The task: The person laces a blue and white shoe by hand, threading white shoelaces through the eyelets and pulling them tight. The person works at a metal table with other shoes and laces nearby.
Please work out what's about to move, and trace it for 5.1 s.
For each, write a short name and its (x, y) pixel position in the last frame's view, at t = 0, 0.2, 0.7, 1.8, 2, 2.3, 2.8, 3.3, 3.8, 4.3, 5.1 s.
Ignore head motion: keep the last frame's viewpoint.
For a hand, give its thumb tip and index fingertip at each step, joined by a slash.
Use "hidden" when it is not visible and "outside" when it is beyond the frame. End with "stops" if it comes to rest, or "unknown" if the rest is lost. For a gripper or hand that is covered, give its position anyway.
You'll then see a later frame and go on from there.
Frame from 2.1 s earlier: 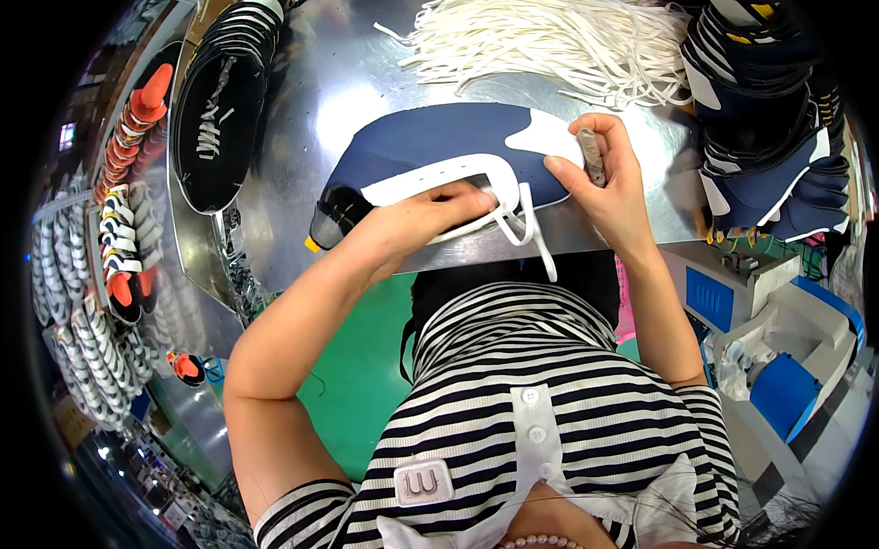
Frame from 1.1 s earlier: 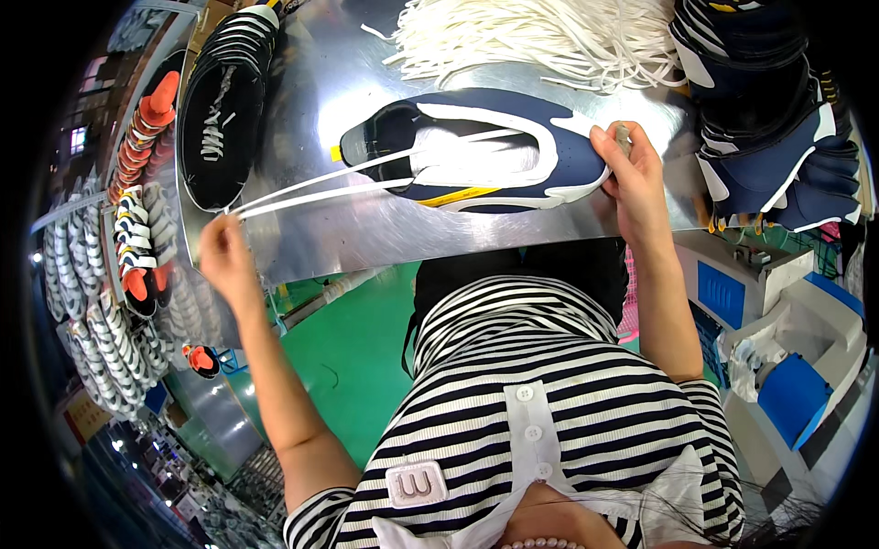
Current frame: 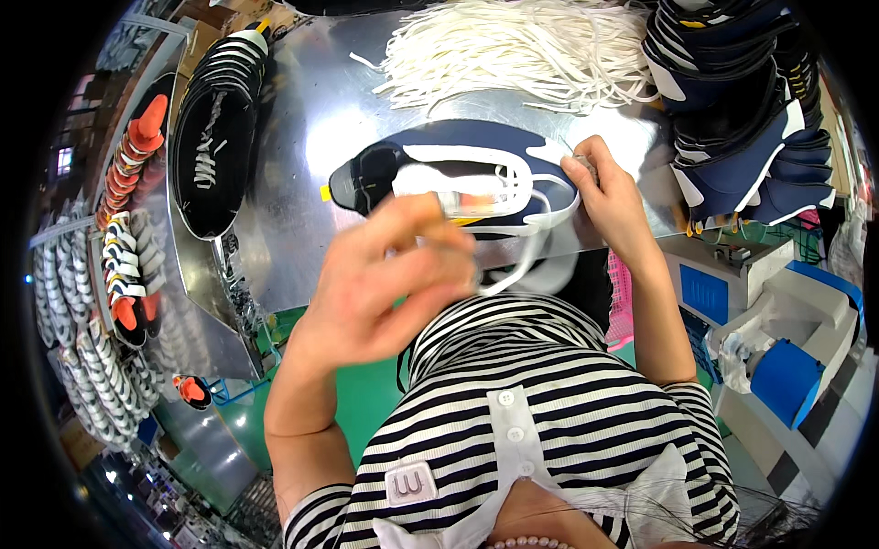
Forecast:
navy and white shoe upper: (456, 176) (460, 179) (467, 173) (456, 181) (462, 182) (459, 186) (455, 188) (452, 190) (453, 200) (444, 194) (455, 193)
white shoelace: (529, 233) (503, 218) (511, 209) (504, 201) (512, 229) (519, 236) (506, 178) (494, 220) (493, 235) (494, 242) (490, 182)
small awl with wrapped handle: (584, 166) (603, 165) (540, 172) hidden hidden (584, 218) (531, 102) (531, 213) (547, 221) (494, 151) (504, 127)
left hand: (407, 244)/(404, 230) (474, 194)/(470, 183) (447, 191)/(439, 189) (462, 136)/(466, 185) (478, 138)/(466, 186) (479, 159)/(474, 197) (479, 180)/(481, 209) (467, 198)/(477, 205) (474, 208)/(470, 199) (478, 207)/(478, 191) (254, 271)/(264, 231)
right hand: (568, 161)/(582, 162) (571, 169)/(573, 159) (515, 173)/(517, 165) (508, 280)/(506, 249) (533, 271)/(522, 264) (544, 223)/(553, 208) (508, 100)/(497, 96) (504, 212)/(502, 221) (513, 222)/(520, 204) (495, 194)/(501, 180) (495, 139)/(507, 129)

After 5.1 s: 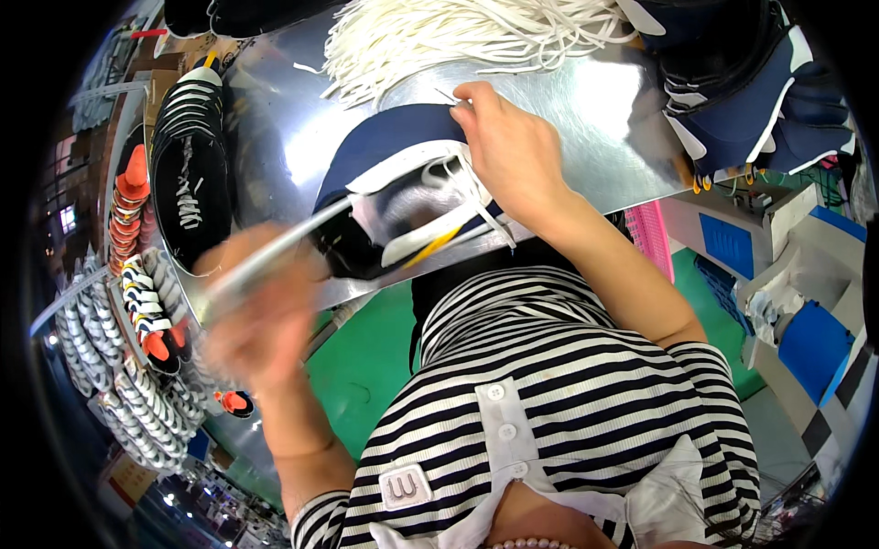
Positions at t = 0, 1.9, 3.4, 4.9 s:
navy and white shoe upper: (412, 189) (405, 199) (436, 209) (415, 184)
white shoelace: (433, 178) (451, 233) (464, 229) (469, 187)
small awl with wrapped handle: (459, 102) (441, 196) (553, 87) (520, 176)
left hand: (211, 334)/(211, 295) (447, 246)/(433, 246) (463, 270)/(438, 239) (404, 187)/(376, 150)
right hand: (450, 118)/(463, 103) (445, 210)/(432, 192) (487, 103)/(475, 106) (486, 196)/(507, 174)

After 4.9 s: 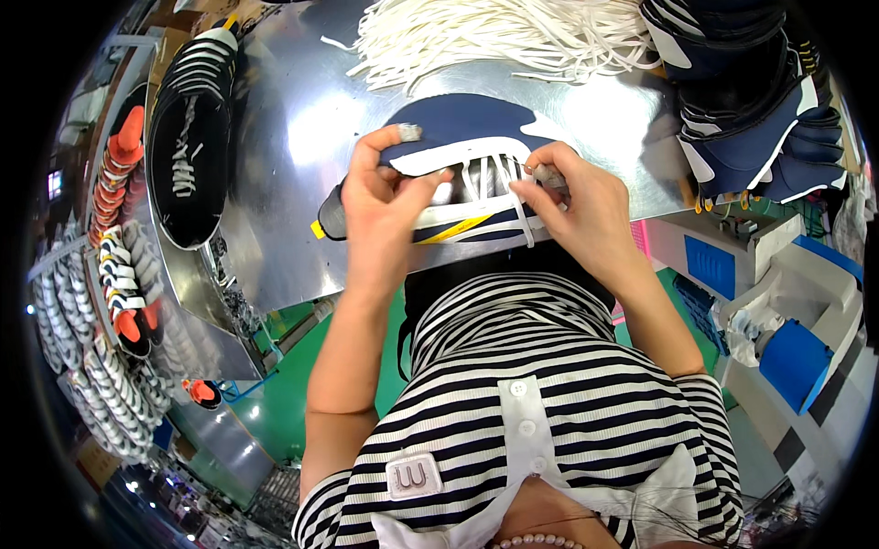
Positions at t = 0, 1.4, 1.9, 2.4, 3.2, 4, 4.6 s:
navy and white shoe upper: (446, 170) (433, 152) (439, 146) (446, 149) (436, 178) (443, 187) (433, 188)
white shoelace: (497, 181) (468, 143) (472, 141) (490, 145) (478, 207) (474, 197) (469, 191)
small awl with wrapped handle: (548, 177) (526, 168) (512, 148) (536, 192) (497, 156) (640, 43) (499, 133)
left hand: (436, 171)/(412, 131) (449, 184)/(451, 160) (476, 175)/(454, 161) (478, 179)/(458, 168) (469, 216)/(465, 209) (473, 234)/(458, 215) (451, 188)/(424, 149)
right hand: (514, 191)/(535, 174) (493, 178)/(493, 167) (487, 151)/(491, 130) (516, 189)/(523, 181) (495, 194)/(490, 177) (633, 45)/(630, 19) (463, 156)/(464, 137)

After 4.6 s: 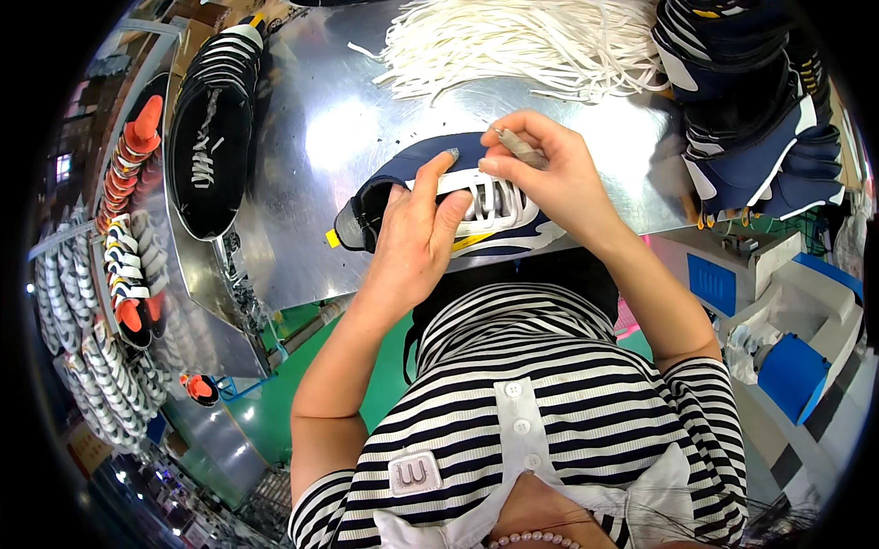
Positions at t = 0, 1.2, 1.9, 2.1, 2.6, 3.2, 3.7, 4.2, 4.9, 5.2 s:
navy and white shoe upper: (453, 196) (461, 207) (463, 195) (462, 194) (478, 174) (468, 172) (463, 177) (470, 168) (474, 180) (473, 195)
white shoelace: (488, 200) (495, 230) (500, 206) (494, 197) (490, 183) (497, 167) (497, 176) (500, 164) (513, 180) (511, 197)
small awl with wrapped handle: (519, 147) hidden (531, 168) (535, 188) (503, 283) (562, 237) (534, 193) (537, 220) (570, 158) (540, 148)
left hand: (472, 197)/(447, 159) (462, 202)/(447, 176) (476, 205)/(450, 159) (476, 211)/(459, 166) (466, 153)/(453, 139) (464, 212)/(435, 160) (475, 215)/(456, 191) (483, 207)/(456, 191) (492, 226)/(486, 205) (476, 244)/(450, 229)
right hand: (484, 167)/(486, 149) (498, 200)/(498, 182) (511, 172)/(507, 151) (503, 193)/(492, 171) (484, 287)/(472, 279) (522, 238)/(519, 219) (495, 194)/(498, 193) (517, 221)/(527, 210) (536, 164)/(542, 151) (524, 155)/(526, 142)

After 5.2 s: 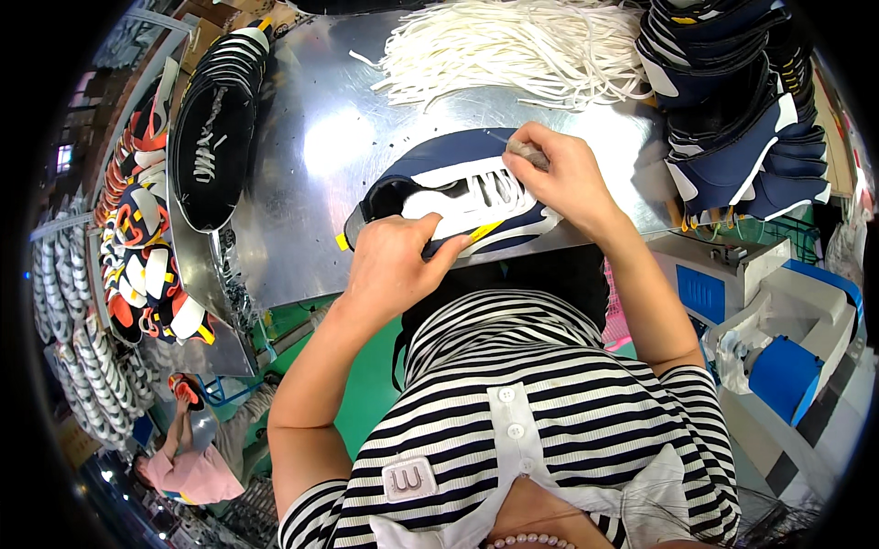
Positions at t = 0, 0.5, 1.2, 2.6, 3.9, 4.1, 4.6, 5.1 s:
navy and white shoe upper: (460, 192) (468, 187) (219, 226) (219, 157) stops
white shoelace: (494, 189) (502, 188) hidden (209, 163) stops
small awl with wrapped handle: (526, 152) (547, 170) (505, 152) (563, 138) (607, 162) (616, 168) (510, 153) (516, 177)
navy and white shoe upper: hidden hidden hidden (390, 224) (432, 203) (437, 198) (432, 175) (428, 167)
white shoelace: hidden hidden hidden hidden hidden (612, 292) (491, 188) (500, 205)
left hand: (463, 243)/(439, 229) (468, 214)/(442, 183) (281, 190)/(268, 177) (376, 200)/(365, 159) (408, 208)/(388, 193) (397, 212)/(377, 200) (426, 131)/(464, 156) (459, 164)/(464, 158)
right hand: (510, 159)/(512, 147) (529, 177)/(531, 167) (491, 160)/(484, 160) (540, 138)/(538, 136) unknown

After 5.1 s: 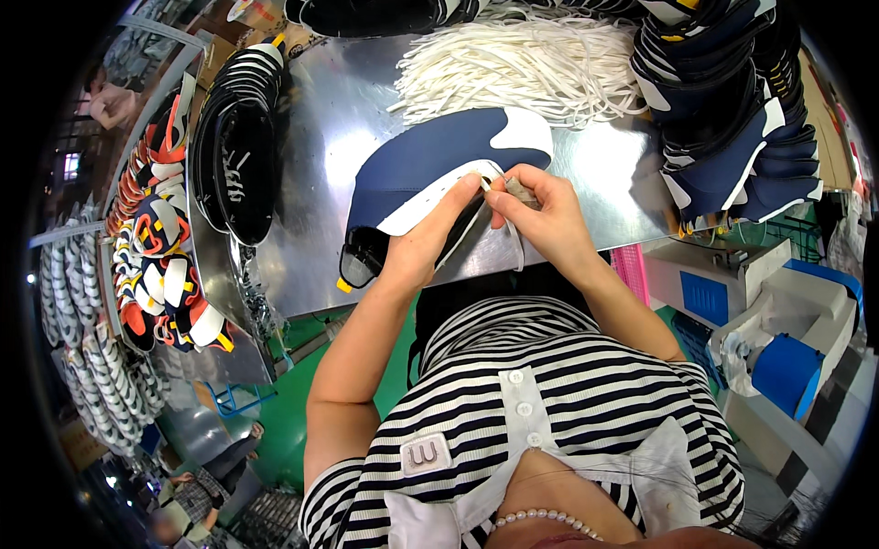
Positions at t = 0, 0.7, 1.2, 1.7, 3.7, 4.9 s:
small awl with wrapped handle: (522, 194) (498, 196) (562, 149) (548, 183) (503, 107) (617, 151)
navy and white shoe upper: (442, 185) (421, 222) (441, 177) (435, 166) (436, 196) (459, 194)
white shoelace: (508, 220) (481, 221) (494, 214) (500, 200) (482, 171) (545, 194)
left hand: (471, 182)/(475, 176) (470, 206)/(470, 189) (459, 167)/(467, 169) (465, 213)/(456, 196) (489, 191)/(459, 208) (470, 244)/(487, 225)
right hand: (490, 195)/(490, 201) (499, 195)/(501, 191) (537, 158)/(541, 121) (518, 184)/(518, 187) (476, 111)/(481, 108) (580, 163)/(585, 157)

